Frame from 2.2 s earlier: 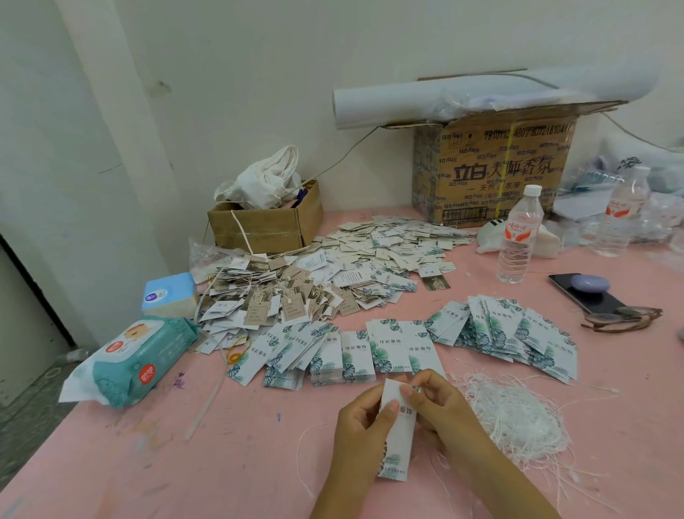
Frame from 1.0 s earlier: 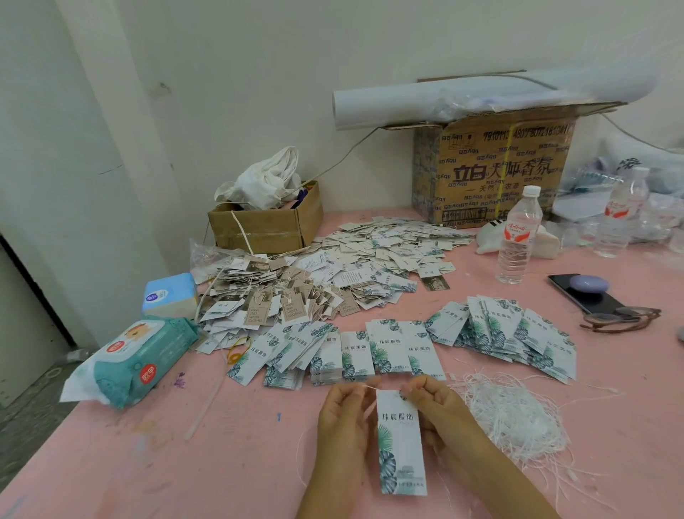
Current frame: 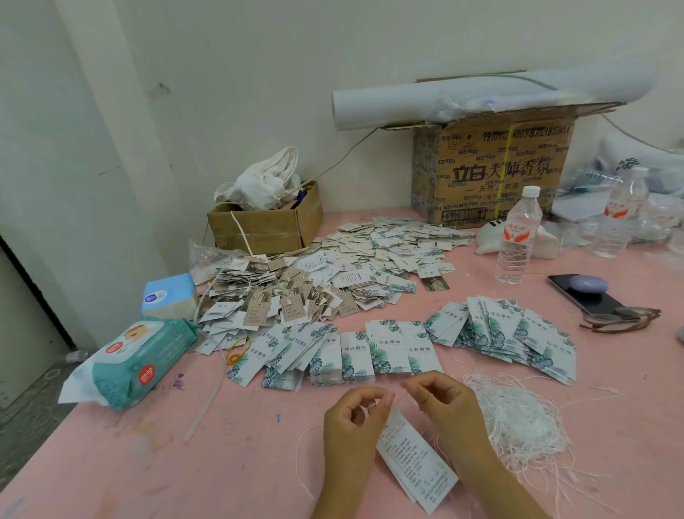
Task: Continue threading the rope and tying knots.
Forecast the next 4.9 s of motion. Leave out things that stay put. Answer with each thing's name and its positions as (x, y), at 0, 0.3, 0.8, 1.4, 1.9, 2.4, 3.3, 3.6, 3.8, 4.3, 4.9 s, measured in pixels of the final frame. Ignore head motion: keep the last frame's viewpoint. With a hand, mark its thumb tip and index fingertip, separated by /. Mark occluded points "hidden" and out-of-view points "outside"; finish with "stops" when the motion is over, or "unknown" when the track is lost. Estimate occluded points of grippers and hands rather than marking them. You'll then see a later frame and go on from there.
white label with green leaf print: (416, 460) (417, 466) (419, 469) (418, 468) (418, 467) (416, 465) (406, 468) (402, 463) (377, 444) (356, 410) (399, 380)
thin white string: (398, 397) (391, 398) (395, 395) (391, 395) (392, 394) (392, 393) (388, 399) (375, 389) (351, 403) (307, 383) (330, 388)
left hand: (391, 398)/(392, 395) (392, 398)/(392, 395) (393, 397)/(394, 399) (390, 395)/(392, 393) (390, 397)/(392, 398) (391, 397)/(391, 396) (394, 405)/(393, 405) (372, 389)/(377, 389) (337, 378)/(347, 390) (295, 379)/(315, 370) (329, 384)/(337, 384)
right hand: (402, 387)/(403, 390) (391, 400)/(394, 399) (393, 397)/(391, 387) (394, 396)/(389, 388) (393, 396)/(389, 387) (393, 396)/(389, 388) (391, 403)/(387, 394) (383, 403)/(381, 377) (372, 422)/(373, 376) (372, 427)/(372, 428) (408, 390)/(414, 394)

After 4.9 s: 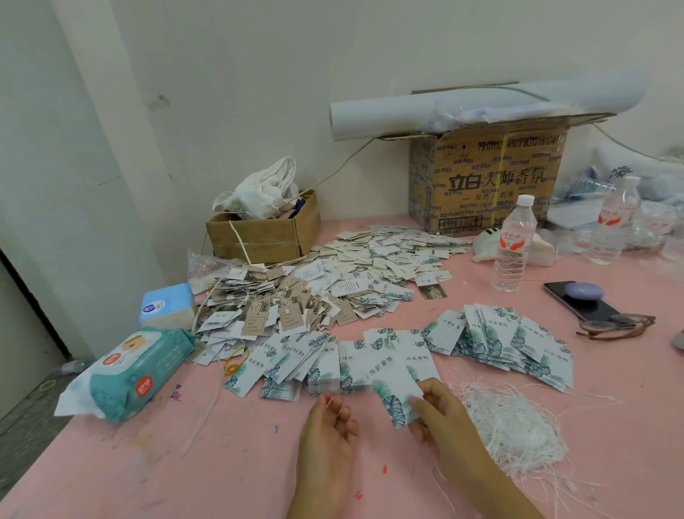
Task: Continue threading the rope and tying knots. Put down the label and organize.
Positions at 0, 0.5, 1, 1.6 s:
white label with green leaf print: (397, 390) (495, 312) (498, 321) (498, 321)
right hand: (406, 400)/(412, 404) (503, 323)/(506, 321) (460, 343)/(461, 316) (401, 388)/(404, 360)

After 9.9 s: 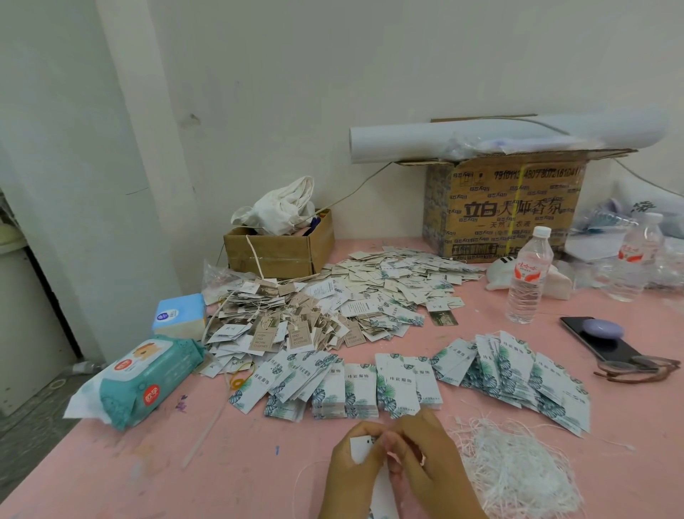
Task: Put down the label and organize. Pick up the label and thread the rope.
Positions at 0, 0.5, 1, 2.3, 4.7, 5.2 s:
white label with green leaf print: (376, 484) (372, 480) (368, 478) (370, 481) (381, 460) (383, 459)
left hand: (395, 439)/(393, 444) (382, 429)/(392, 439) (380, 432)/(383, 439) (378, 436)/(385, 445) unknown
right hand: (385, 430)/(383, 443) (390, 427)/(384, 420) (378, 444)/(368, 426) (377, 435)/(384, 434) (391, 438)/(390, 432) (392, 441)/(393, 434)

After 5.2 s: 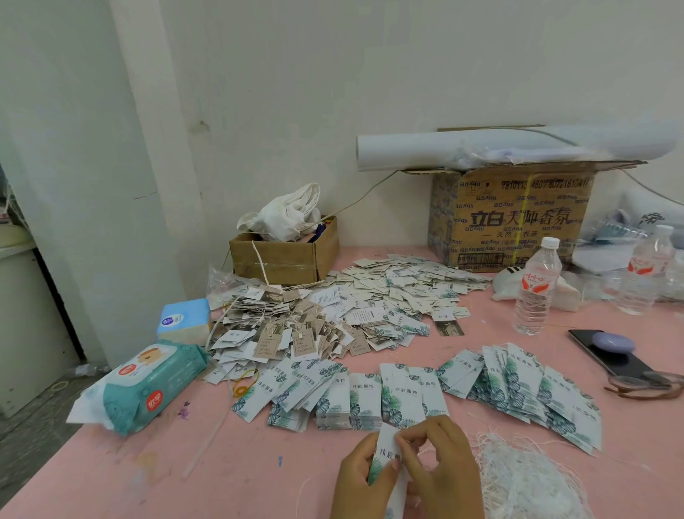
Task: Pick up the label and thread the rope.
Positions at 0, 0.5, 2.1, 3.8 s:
white label with green leaf print: (388, 473) (388, 471) (396, 479) (378, 499)
right hand: (398, 455)/(399, 448) (402, 428)/(400, 436) (401, 431)/(403, 442) (391, 446)/(395, 444)

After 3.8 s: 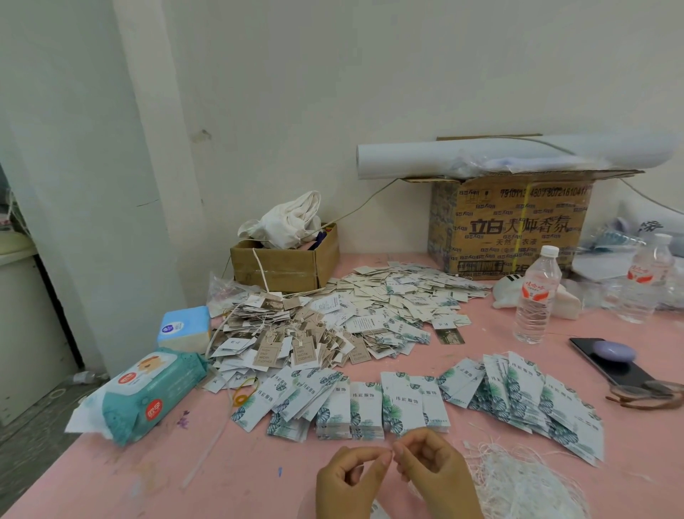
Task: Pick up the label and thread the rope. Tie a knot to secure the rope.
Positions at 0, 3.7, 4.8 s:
white label with green leaf print: (379, 512) (385, 471) (499, 376)
thin white string: (392, 452) (327, 445) (369, 450)
left hand: (394, 458)/(393, 456) (225, 449)/(245, 456) (367, 459)/(379, 454)
right hand: (392, 456)/(396, 455) (384, 460)/(374, 464) (504, 394)/(499, 387)

